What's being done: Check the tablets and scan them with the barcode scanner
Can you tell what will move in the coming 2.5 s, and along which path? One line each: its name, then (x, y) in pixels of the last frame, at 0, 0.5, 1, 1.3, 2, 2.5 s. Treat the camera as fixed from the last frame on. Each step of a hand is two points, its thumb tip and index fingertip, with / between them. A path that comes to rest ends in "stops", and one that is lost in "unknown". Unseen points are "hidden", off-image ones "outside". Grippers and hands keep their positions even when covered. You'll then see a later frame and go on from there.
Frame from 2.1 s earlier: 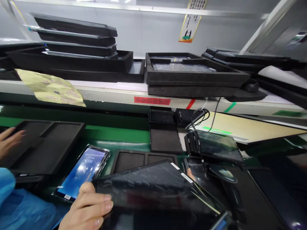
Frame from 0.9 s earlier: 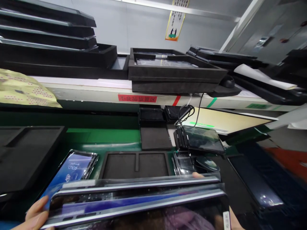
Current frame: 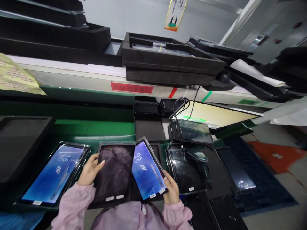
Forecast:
dark-screen tablet in plastic film: (114, 174) (109, 174) (113, 172) (114, 171) (106, 169) (106, 169)
tablet with lit blue screen: (148, 170) (148, 172) (149, 169) (148, 168) (138, 167) (140, 167)
left hand: (105, 161)/(102, 155) (102, 160)/(100, 156) (109, 166)/(103, 158) (114, 175)/(111, 169) (127, 166)/(127, 161) (129, 168)/(129, 163)
right hand: (164, 178)/(164, 170) (164, 181)/(164, 177) (165, 180)/(164, 175) (164, 177)/(163, 173) (150, 160)/(154, 148) (152, 156)/(155, 146)

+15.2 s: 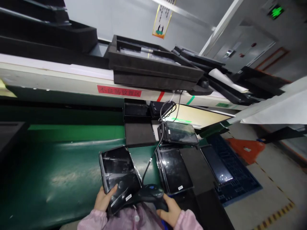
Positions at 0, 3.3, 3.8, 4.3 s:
dark-screen tablet in plastic film: hidden (181, 168) (178, 157) (176, 153)
black handheld barcode scanner: (151, 195) (151, 157) stops
right hand: (159, 213)/(154, 198) (195, 170)/(189, 167) unknown

